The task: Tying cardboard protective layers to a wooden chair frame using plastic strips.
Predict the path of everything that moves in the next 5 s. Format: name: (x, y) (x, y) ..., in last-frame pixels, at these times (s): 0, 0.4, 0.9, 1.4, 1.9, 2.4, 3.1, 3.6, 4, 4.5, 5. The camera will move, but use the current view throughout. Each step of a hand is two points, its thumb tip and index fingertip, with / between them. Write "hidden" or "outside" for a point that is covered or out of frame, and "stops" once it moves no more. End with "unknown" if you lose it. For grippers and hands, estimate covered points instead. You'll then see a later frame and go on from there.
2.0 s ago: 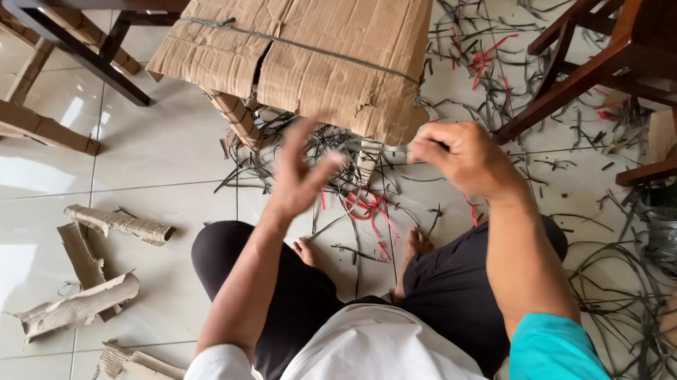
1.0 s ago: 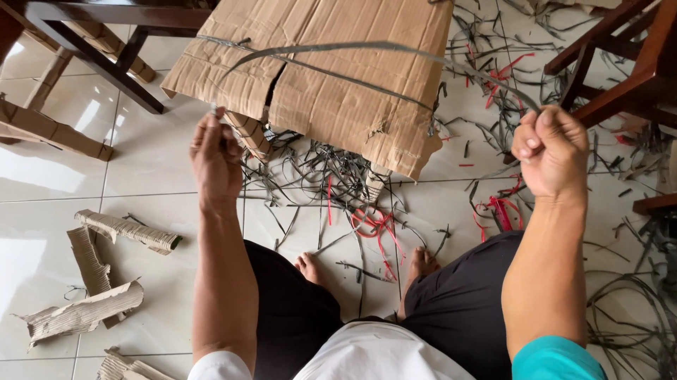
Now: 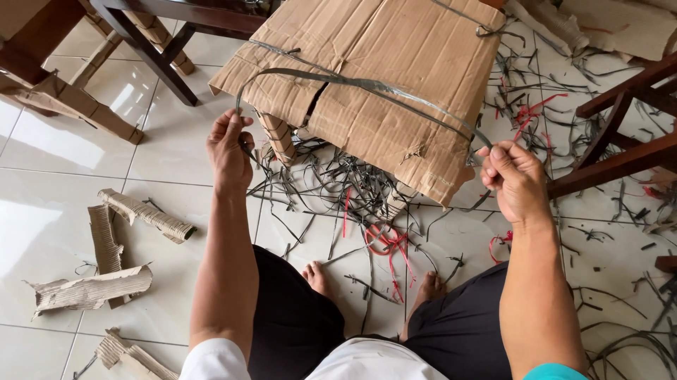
cardboard-wrapped wooden chair: (365, 74) (365, 74) (369, 79) (383, 71) (397, 83) (398, 79) (398, 79) (398, 79) (398, 79) (397, 70) (421, 84)
long dark plastic strip: (360, 82) (380, 68) (405, 73) (444, 86) (464, 85) (475, 88) (459, 147) (454, 146) (398, 155) (379, 139) (414, 152)
left hand: (235, 114)/(237, 111) (263, 129)/(261, 128) (319, 126)/(330, 138) (347, 124)/(354, 137) (381, 156)/(370, 187) (384, 170)/(387, 177) (383, 172)/(387, 183) (370, 165)/(373, 180) (288, 125)/(297, 141) (253, 93)/(257, 115) (284, 142)/(285, 160)
right hand: (496, 146)/(484, 150) (490, 146)/(484, 146) (485, 167)/(479, 172) (516, 186)/(512, 189) (533, 180)/(532, 180) (548, 177)/(541, 175) (545, 185)/(536, 177) (547, 181)/(544, 172) (519, 181)/(529, 167) (477, 190)/(514, 156) (531, 181)/(564, 152)

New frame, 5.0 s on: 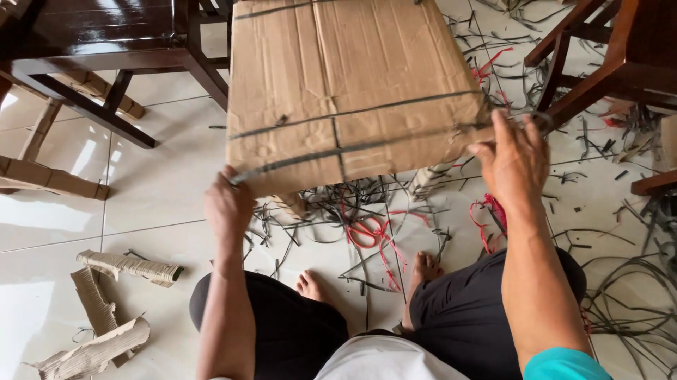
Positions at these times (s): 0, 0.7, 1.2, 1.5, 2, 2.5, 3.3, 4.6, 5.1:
cardboard-wrapped wooden chair: (344, 79) (389, 94) (386, 92) (369, 95) (345, 101) stops
long dark plastic strip: (354, 147) (371, 183) (373, 173) (390, 168) (395, 184) (399, 189) (311, 144) (330, 81) (310, 110)
left hand: (228, 167)/(235, 184) (276, 122)/(294, 129) (295, 116)/(302, 122) (297, 140)/(308, 143) (316, 206)/(258, 177) (385, 203)/(389, 162) (300, 152)/(305, 157) (201, 153)/(203, 144) (193, 145)/(201, 143)
right hand: (472, 148)/(494, 112) (439, 139)/(487, 113) (449, 124)/(477, 101) (459, 94)/(473, 64) (492, 71)/(483, 74) (411, 193)/(383, 171) (316, 147)/(300, 116) (352, 85)/(350, 84) (328, 113)/(332, 113)

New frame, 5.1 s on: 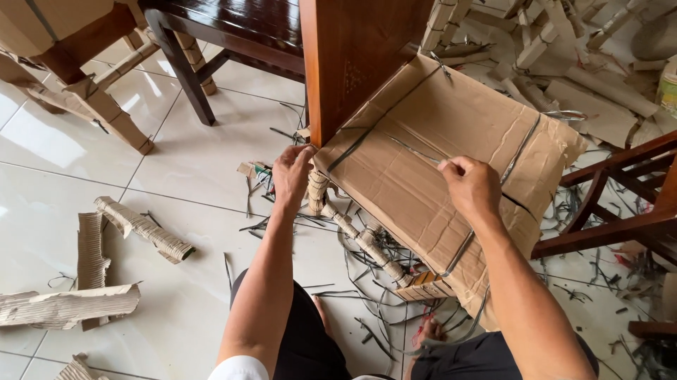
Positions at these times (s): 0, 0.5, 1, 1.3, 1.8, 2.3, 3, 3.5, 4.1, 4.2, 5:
cardboard-wrapped wooden chair: (434, 169) (434, 169) (434, 169) (434, 169) (434, 169) (434, 169) (434, 169) (434, 169) (448, 157) (452, 148) (484, 128)
long dark plastic strip: (428, 158) (417, 152) (401, 150) (392, 143) (375, 139) (374, 140) (379, 146) (391, 175) (392, 185) (414, 179) (411, 181)
left hand: (311, 148)/(312, 148) (304, 141)/(303, 140) (303, 142)/(303, 140) (298, 140)/(296, 137) (298, 137)/(293, 129) (288, 127)/(287, 119) (212, 145)/(219, 141) (312, 209)/(321, 212) (366, 238)/(376, 242) (379, 244)/(389, 249) (451, 296)/(451, 303)
right hand: (443, 167)/(441, 167) (433, 162)/(432, 164) (421, 158)/(417, 157) (413, 150)/(407, 146) (396, 142)/(390, 139) (394, 144)/(386, 141) (401, 160)/(395, 145) (430, 197)/(420, 195) (432, 246)/(435, 228) (460, 232)/(462, 220) (409, 251)/(407, 257)

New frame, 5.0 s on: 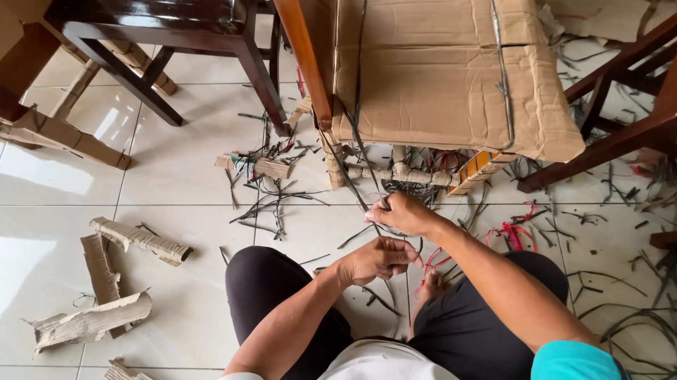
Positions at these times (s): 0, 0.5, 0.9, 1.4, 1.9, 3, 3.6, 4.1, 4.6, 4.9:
long dark plastic strip: (358, 142) (365, 113) (363, 112) (361, 126) (361, 146) (364, 141) (361, 144) (359, 140) stops
left hand: (415, 255)/(417, 262) (340, 164)/(343, 171) (286, 140)/(291, 141) (258, 132)/(261, 129) (292, 163)/(294, 165) (307, 131)/(313, 131) (308, 129)/(309, 128) (310, 131)/(313, 129) (308, 126)/(315, 127) (310, 125)/(315, 126)
right hand: (370, 216)/(372, 222) (359, 202)/(366, 210) (363, 194)/(360, 195) (380, 188)/(377, 192) (406, 217)/(413, 223) (411, 207)/(416, 214) (405, 192)/(405, 191) (399, 186)/(400, 181) (402, 180)/(404, 178) (404, 178)/(405, 177)

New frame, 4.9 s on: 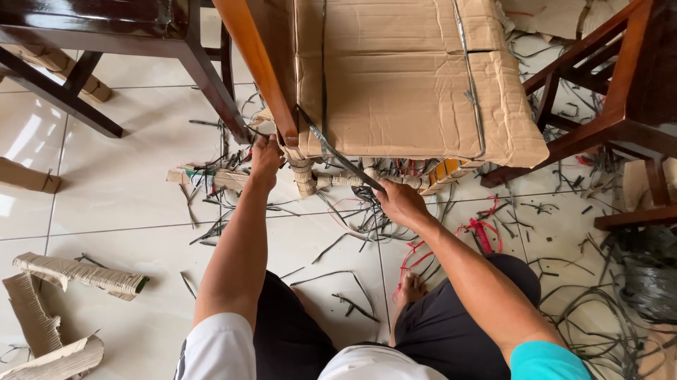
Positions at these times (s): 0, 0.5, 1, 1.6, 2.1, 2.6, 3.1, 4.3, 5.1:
long dark plastic strip: (330, 149) (331, 149) (333, 145) (334, 144) (333, 146) (331, 146) (337, 143) (325, 129) (346, 130)
left hand: (272, 136)/(277, 136) (272, 133)/(274, 134) (271, 136)/(277, 137) (266, 130)/(272, 135) (270, 123)/(276, 130) (271, 132)/(277, 135) (274, 129)/(279, 129) (275, 115)/(283, 121) (266, 122)/(275, 131)
right hand: (378, 192)/(378, 190) (373, 192)/(374, 193) (374, 192)/(373, 194) (372, 191)/(373, 195) (377, 190)/(376, 190) (362, 207)/(355, 212) (371, 204)/(366, 202) (335, 177)/(341, 153) (378, 179)/(385, 205)

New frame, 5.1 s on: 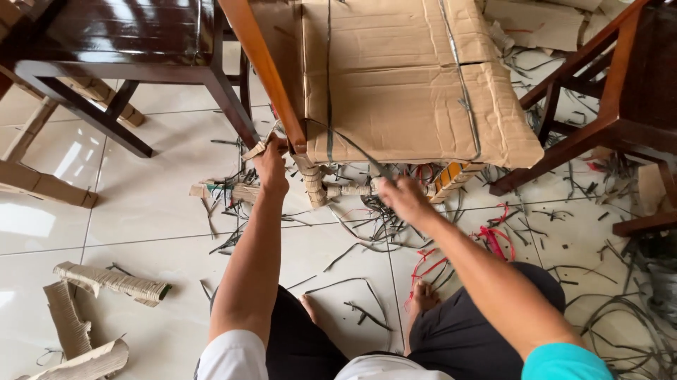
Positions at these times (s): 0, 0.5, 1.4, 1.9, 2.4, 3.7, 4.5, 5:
cardboard-wrapped wooden chair: (391, 79) (396, 83) (382, 83) (351, 98) (346, 100) stops
long dark plastic strip: (349, 141) (362, 151) (398, 133) (365, 157) (372, 151) (331, 160) (361, 174) (380, 165)
left hand: (277, 137)/(286, 145) (379, 182)/(393, 192) (389, 203)/(399, 211) (367, 193)/(375, 197) (403, 206)/(392, 210) (382, 222)/(388, 225) (371, 187)/(372, 191) (394, 192)/(392, 186)
right hand: (379, 184)/(387, 208) (418, 206)/(423, 220) (527, 143)/(515, 168) (498, 216)/(500, 229) (541, 203)/(538, 199) (416, 224)/(409, 243) (512, 265)/(504, 276) (552, 211)/(529, 208)

